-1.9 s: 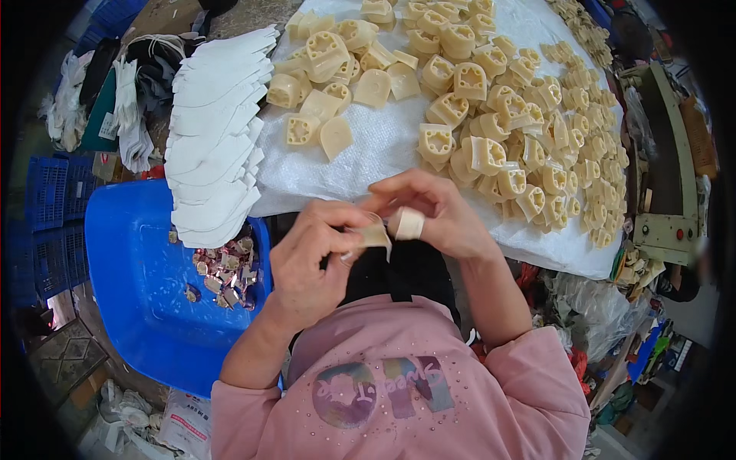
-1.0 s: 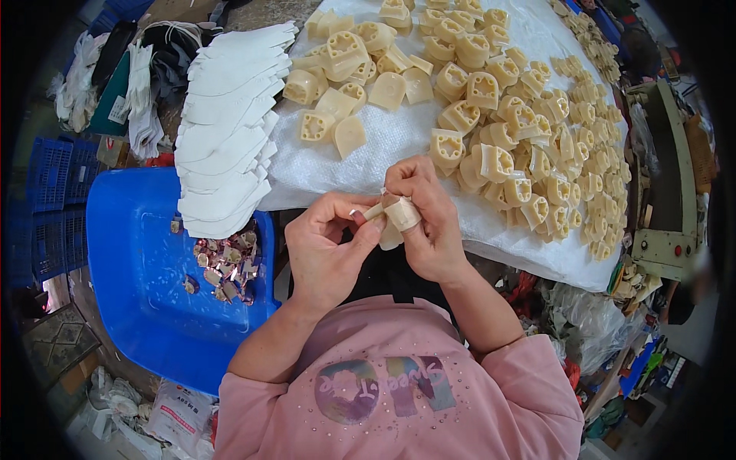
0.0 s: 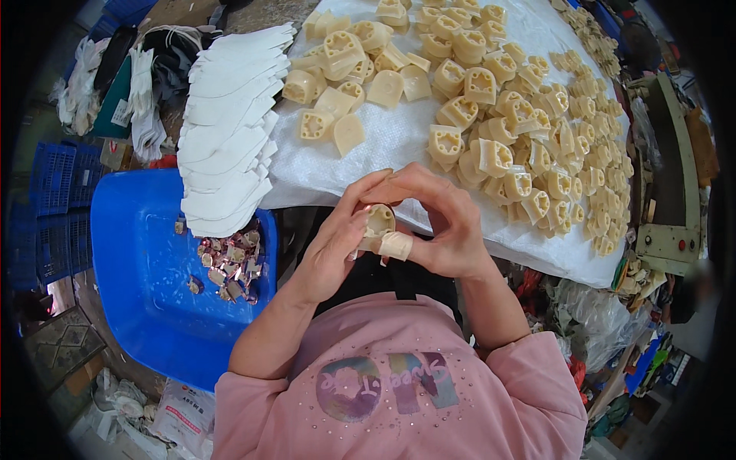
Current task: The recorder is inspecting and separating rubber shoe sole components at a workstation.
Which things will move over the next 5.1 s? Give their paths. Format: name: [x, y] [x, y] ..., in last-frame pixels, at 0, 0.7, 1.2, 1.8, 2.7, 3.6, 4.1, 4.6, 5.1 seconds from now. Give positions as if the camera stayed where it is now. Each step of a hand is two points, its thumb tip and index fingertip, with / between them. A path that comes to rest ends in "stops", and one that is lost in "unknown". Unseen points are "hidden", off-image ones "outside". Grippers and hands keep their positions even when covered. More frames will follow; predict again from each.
beige shoe heel with metallic pink wrap: [376, 225] [383, 233] [369, 213] [376, 206] [379, 221] [272, 242] hidden hidden hidden
left hand: [364, 211]/[386, 174] [370, 232]/[366, 174] [364, 212]/[358, 167] [388, 239]/[337, 153] [399, 228]/[372, 202] [285, 246]/[255, 228] [231, 211]/[217, 193] [230, 184]/[226, 173] [231, 191]/[223, 176]
right hand: [376, 239]/[374, 191] [370, 220]/[362, 228] [381, 220]/[361, 186] [379, 208]/[379, 192] [396, 199]/[378, 190] [334, 174]/[313, 148] [247, 145]/[222, 136] [235, 142]/[231, 132] [230, 159]/[224, 151]

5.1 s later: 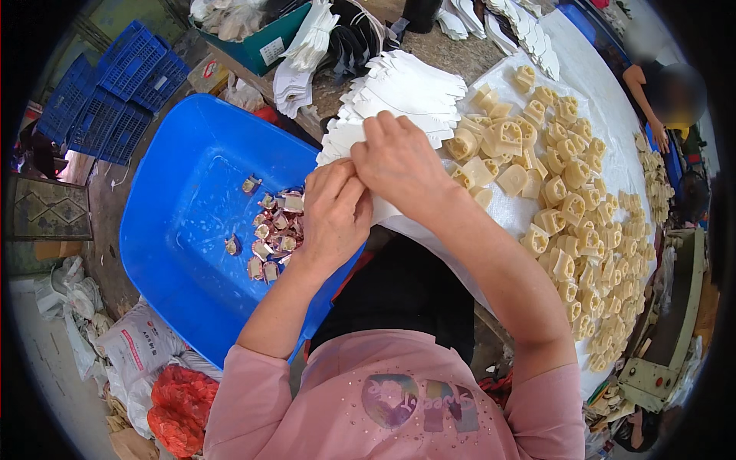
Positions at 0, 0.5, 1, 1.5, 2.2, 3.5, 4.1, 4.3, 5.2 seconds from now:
beige shoe heel block: [481, 197] [481, 197] [474, 200] [479, 217] [505, 263] [477, 256] [481, 273] [474, 287] [476, 282]
white-backed metallic pink strip: hidden [504, 125] [426, 217] [423, 218] [439, 228] [462, 251] [476, 267] [469, 276] [493, 270]
left hand: [362, 192]/[368, 177] [385, 196]/[390, 170] [415, 213]/[438, 208] [409, 212]/[429, 201] [431, 227]/[448, 217] [456, 254]/[460, 245] [469, 266]/[478, 250] [473, 275]/[470, 271] [467, 287]/[478, 284]
right hand: [374, 164]/[372, 154] [504, 157]/[505, 154] [495, 221]/[494, 190] [485, 239]/[484, 205] [500, 275]/[514, 256] [484, 279]/[487, 272] [480, 281]/[488, 272] [470, 291]/[476, 280] [503, 277]/[494, 260]

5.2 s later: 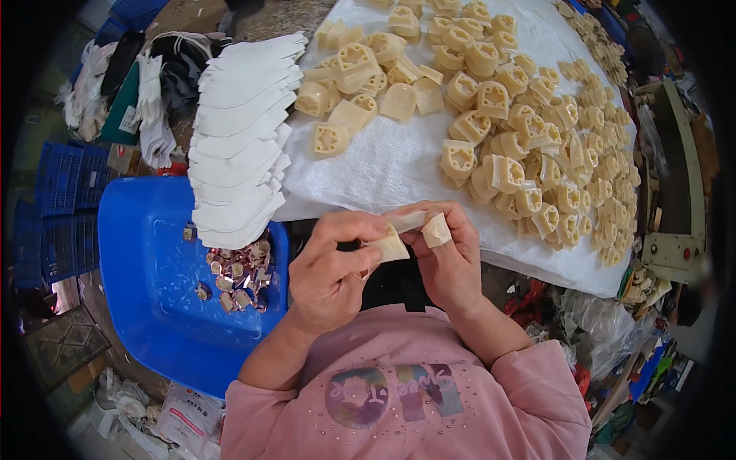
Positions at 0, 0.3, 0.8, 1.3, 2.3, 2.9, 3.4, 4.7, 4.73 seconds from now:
beige shoe heel block: [386, 244] [395, 235] [397, 252] [394, 235] [392, 222] [383, 232] [395, 245] [385, 222] [386, 224]
white-backed metallic pink strip: [404, 221] [392, 222] [408, 250] [396, 227] [403, 228] [379, 214] [379, 230] [378, 246] [378, 246]
left hand: [379, 253]/[377, 251] [380, 249]/[386, 245] [381, 257]/[378, 261] [391, 244]/[386, 240] [389, 237]/[382, 232] [375, 230]/[372, 183] [382, 243]/[382, 181] [400, 244]/[381, 203] [396, 244]/[382, 203]
right hand: [424, 221]/[409, 205] [422, 228]/[396, 220] [413, 232]/[397, 204] [395, 213]/[386, 182] [418, 222]/[398, 185] [390, 243]/[391, 206] [385, 231]/[366, 222] [409, 209]/[395, 207] [410, 203]/[397, 206]

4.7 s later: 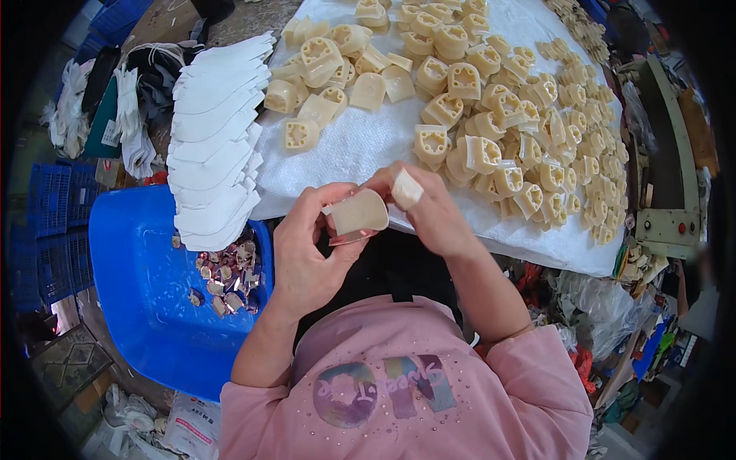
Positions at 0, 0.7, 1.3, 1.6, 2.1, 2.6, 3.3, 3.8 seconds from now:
beige shoe heel block: [359, 213] [373, 225] [358, 210] [361, 209] [349, 213] [375, 232] [362, 226] [361, 234]
white-backed metallic pink strip: [352, 236] [379, 241] [365, 231] [368, 228] [349, 207] [386, 245] [374, 231] [358, 246]
left hand: [371, 233]/[354, 192] [388, 232]/[357, 207] [381, 215]/[345, 191] [375, 215]/[348, 175] [343, 214]/[347, 197] [361, 234]/[355, 219] [354, 235]/[348, 230] [352, 235]/[345, 232]
right hand: [380, 189]/[368, 193] [388, 202]/[369, 208] [375, 193]/[359, 183] [383, 187]/[357, 183] [363, 214]/[347, 179] [375, 195]/[352, 209] [383, 198]/[350, 206] [369, 224]/[368, 212]

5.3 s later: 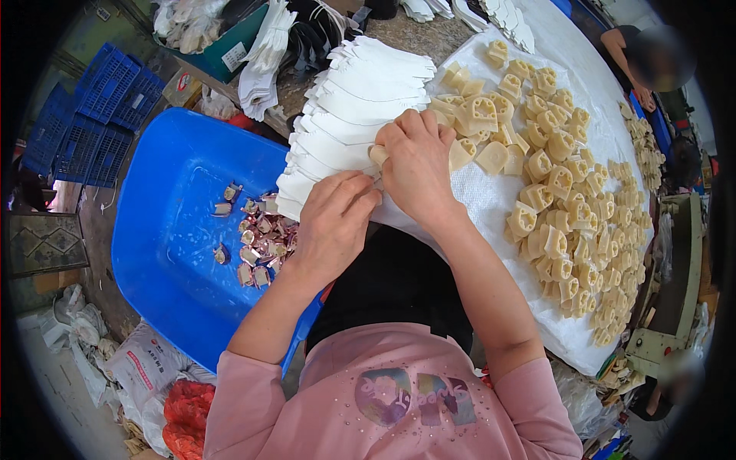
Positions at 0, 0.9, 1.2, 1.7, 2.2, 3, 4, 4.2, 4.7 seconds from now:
beige shoe heel block: [438, 165] [438, 165] [440, 173] [461, 202] [485, 260] [478, 250] [463, 268] [460, 275] [442, 232]
white-backed metallic pink strip: hidden [372, 187] [388, 185] [403, 202] [441, 227] [450, 231] [454, 258] [451, 263] [458, 222]
left hand: [365, 207]/[375, 194] [372, 194]/[401, 190] [375, 187]/[404, 184] [399, 207]/[414, 188] [448, 239]/[469, 226] [439, 238]/[451, 227] [453, 259]/[453, 249] [461, 263]/[455, 256] [422, 243]/[438, 241]
right hand: [395, 156]/[385, 139] [458, 188]/[451, 164] [445, 195]/[438, 165] [474, 226]/[474, 195] [480, 258]/[505, 252] [478, 254]/[500, 247] [457, 274]/[462, 261] [453, 279]/[457, 269] [458, 270]/[473, 244]

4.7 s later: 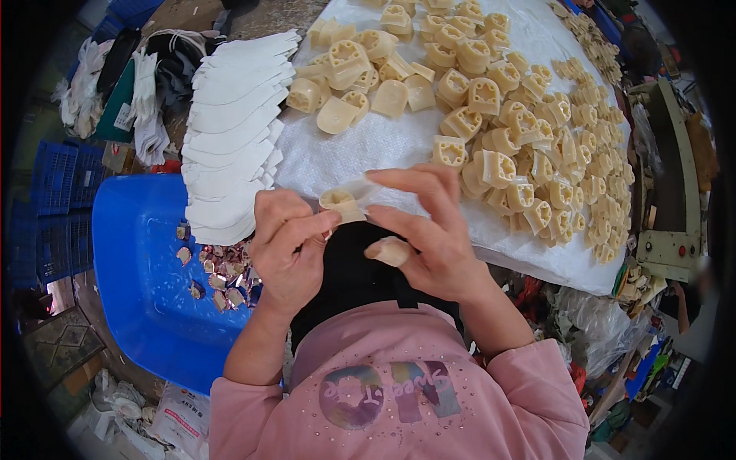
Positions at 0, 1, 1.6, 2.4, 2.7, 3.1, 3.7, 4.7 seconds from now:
beige shoe heel block: [342, 207] [384, 225] [395, 243] [401, 230] [394, 221] [393, 234] [403, 249] [372, 220]
white-backed metallic pink strip: [354, 190] [387, 218] [408, 247] [391, 220] [405, 226] [378, 228] [402, 271] [358, 216]
left hand: [331, 224]/[337, 219] [365, 236]/[368, 235] [385, 246]/[380, 247] [395, 226]/[382, 221] [387, 229]/[379, 225] [363, 229]/[382, 186] [376, 246]/[382, 183] [322, 219]/[347, 159]
right hand: [372, 243]/[372, 211] [404, 234]/[388, 212] [383, 221]/[375, 204] [393, 220]/[404, 214] [428, 206]/[416, 172] [393, 251]/[397, 194] [386, 216]/[380, 227] [391, 217]/[365, 192]

